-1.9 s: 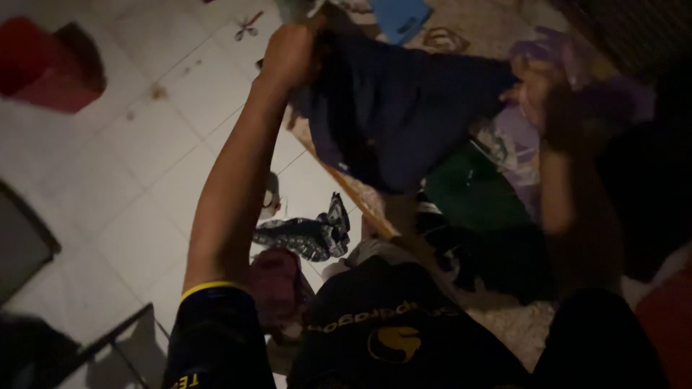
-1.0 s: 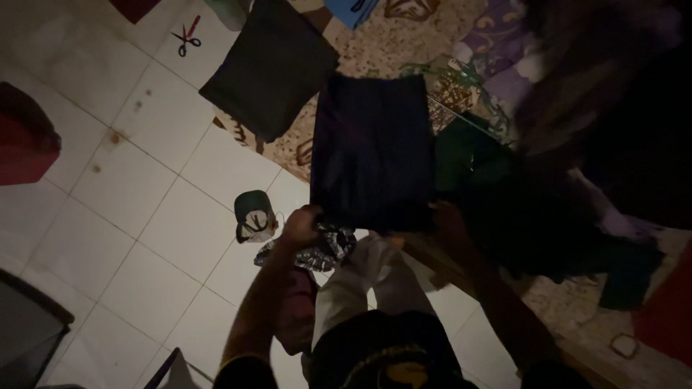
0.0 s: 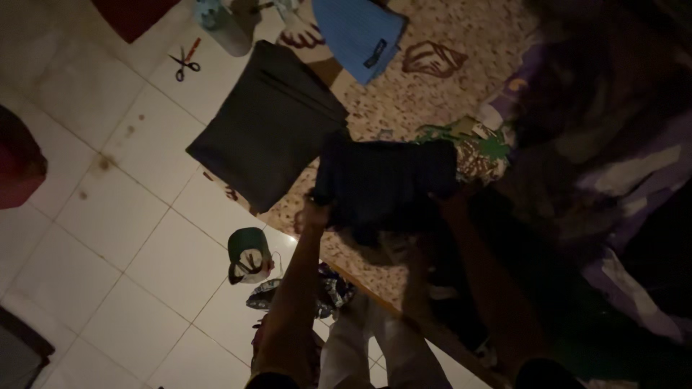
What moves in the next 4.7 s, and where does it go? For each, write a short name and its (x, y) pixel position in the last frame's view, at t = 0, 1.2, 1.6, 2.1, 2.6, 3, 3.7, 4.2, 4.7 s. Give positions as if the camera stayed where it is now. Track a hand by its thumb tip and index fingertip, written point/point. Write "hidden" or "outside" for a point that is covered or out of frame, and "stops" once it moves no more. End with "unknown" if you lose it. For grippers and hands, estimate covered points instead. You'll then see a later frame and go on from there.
navy blue shorts: (386, 184) (295, 244) (276, 227) (326, 188) (245, 129) (264, 128) (278, 131) (277, 131) (267, 130)
left hand: (335, 199)/(321, 193) (227, 247)/(228, 239) (245, 276)/(276, 251) (269, 212)/(286, 204) (147, 192)/(110, 184) (258, 195)/(248, 190) (277, 197)/(274, 197) (261, 194)/(251, 190) (368, 226)/(348, 201)
right hand: (421, 193)/(449, 167) (342, 208)/(334, 192) (331, 172)/(306, 170) (373, 184)/(370, 163) (350, 57)/(349, 66) (321, 99)/(325, 96) (353, 109)/(369, 101) (314, 159)/(316, 132) (385, 207)/(393, 189)

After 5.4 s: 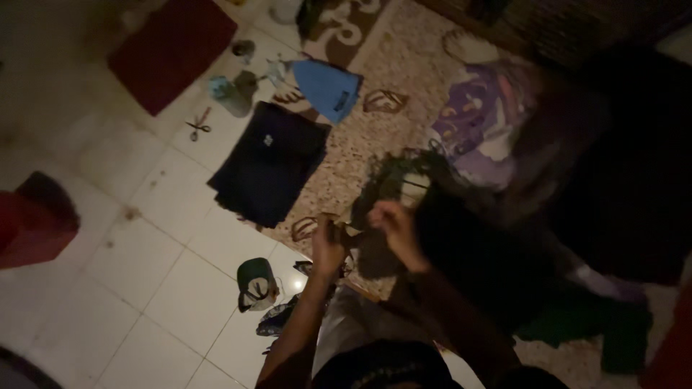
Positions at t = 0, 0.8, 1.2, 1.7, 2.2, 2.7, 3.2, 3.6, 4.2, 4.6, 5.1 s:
bunch of green plastic hangers: (405, 178) (394, 174) (419, 192) (410, 199) (372, 201) (355, 199) (349, 183) (339, 179) (400, 105) (397, 95) (397, 95)
brown and white patterned cloth: (351, 232) (356, 240) (346, 234) (349, 220) (356, 219) stops
left hand: (343, 225)/(339, 222) (344, 231)/(335, 228) (317, 227)/(315, 218) (369, 227)/(377, 228) (342, 253)/(342, 254) (325, 243)/(332, 246) (343, 227)/(347, 232) (356, 218)/(361, 226) (366, 204)/(360, 192) (365, 216)/(365, 207) (405, 228)/(404, 215)
right hand: (381, 214)/(375, 203) (415, 165)/(412, 168) (452, 187)/(439, 194) (436, 207)/(443, 196) (403, 202)/(415, 181) (407, 197)/(410, 189) (361, 233)/(360, 224) (370, 237)/(373, 232) (392, 152)/(398, 150) (418, 186)/(431, 180) (504, 258)/(523, 263)

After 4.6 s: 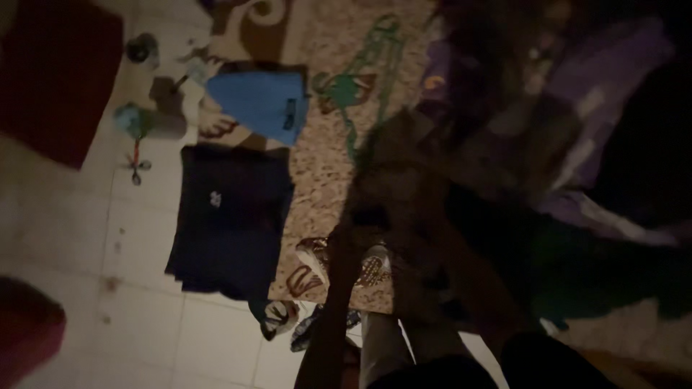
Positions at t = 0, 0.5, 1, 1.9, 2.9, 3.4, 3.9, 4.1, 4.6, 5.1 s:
dark green long-sleeved shirt: (551, 265) (551, 265) (551, 265) (551, 265) (551, 265) (551, 265) (551, 265) (563, 272) (562, 252) (542, 245)
left hand: (367, 248)/(363, 235) (418, 249)/(412, 231) (476, 259)/(469, 241) (312, 190)/(314, 199) (275, 170)/(288, 173) (385, 180)/(385, 187) (506, 284)/(503, 256) (554, 306)/(547, 269) (562, 261)/(544, 234) (540, 262)/(525, 234)
right hand: (418, 182)/(431, 169) (537, 242)/(562, 243) (507, 281)/(517, 265) (380, 224)/(379, 209) (426, 154)/(431, 142) (476, 230)/(484, 218) (536, 289)/(543, 280) (537, 287)/(542, 277) (571, 287)/(575, 282) (572, 306)/(571, 302)

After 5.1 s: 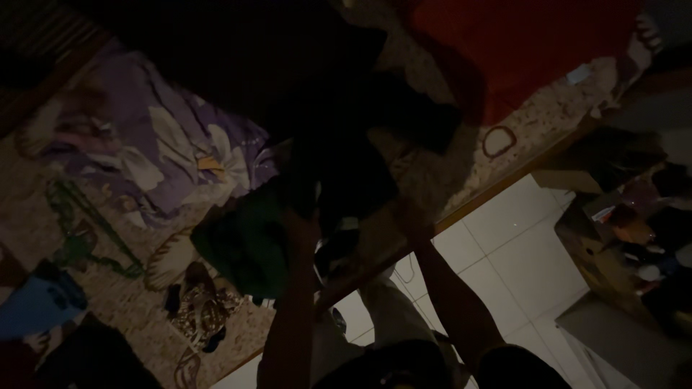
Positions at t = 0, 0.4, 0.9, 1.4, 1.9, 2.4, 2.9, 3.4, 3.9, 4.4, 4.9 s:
thin wire hanger: (407, 259) (414, 267) (190, 271) outside outside outside outside outside outside outside outside
thin wire hanger: hidden hidden (209, 265) outside outside outside outside outside outside outside outside
left hand: (317, 210)/(289, 203) (380, 231)/(363, 200) (199, 266)/(203, 254) outside outside outside outside outside outside outside outside
right hand: (392, 205)/(397, 199) (404, 209)/(404, 202) (204, 260)/(212, 261) (49, 384)/(54, 375) outside outside outside outside outside outside outside

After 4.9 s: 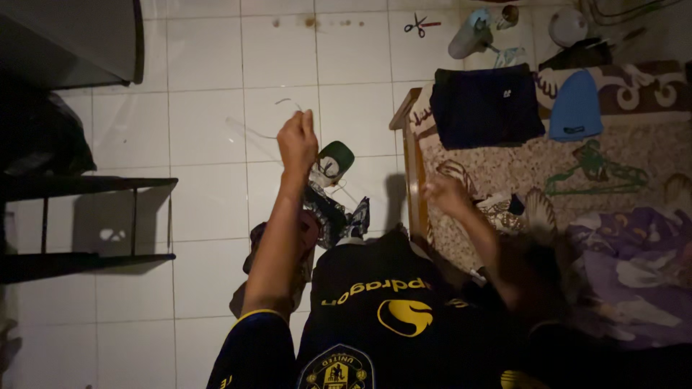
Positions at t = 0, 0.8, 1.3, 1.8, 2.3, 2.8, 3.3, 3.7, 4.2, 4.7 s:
thin wire hanger: (290, 138) (378, 153) (402, 142) (462, 159) (522, 163) (517, 173) (494, 179) (478, 206) hidden hidden
thin wire hanger: (432, 200) (394, 164) (410, 171) (462, 178) (518, 182) (558, 198) hidden hidden hidden hidden
left hand: (308, 111)/(307, 123) (381, 118)/(394, 126) (419, 121)/(417, 127) (481, 108)/(477, 125) (547, 98)/(546, 116) (537, 165)/(534, 160) (513, 173)/(511, 167) (494, 205)/(496, 202) (517, 237)/(527, 241) (540, 265)/(544, 271)
right hand: (428, 188)/(424, 192) (392, 147)/(393, 148) (406, 158)/(417, 129) (458, 218)/(452, 219) (510, 223)/(494, 212) (562, 214)/(556, 210) (548, 224)/(542, 221) (504, 264)/(502, 264) (497, 314)/(512, 327) (514, 323)/(538, 341)

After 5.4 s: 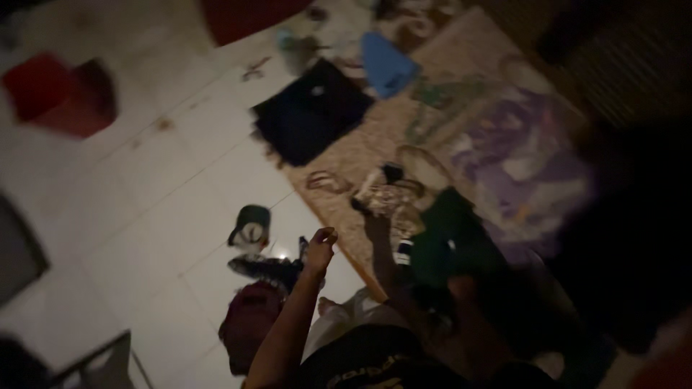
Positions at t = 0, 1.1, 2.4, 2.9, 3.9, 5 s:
dark green long-sleeved shirt: (470, 259) (470, 259) (470, 259) (491, 283) outside outside
thin wire hanger: (328, 243) (204, 387) (367, 347) (381, 310) outside outside
left hand: (329, 228)/(332, 226) outside (416, 290)/(424, 296) (449, 281)/(454, 286) outside outside
right hand: (448, 273)/(471, 266) (200, 372)/(191, 369) (369, 357)/(373, 362) (384, 312)/(388, 314) outside outside

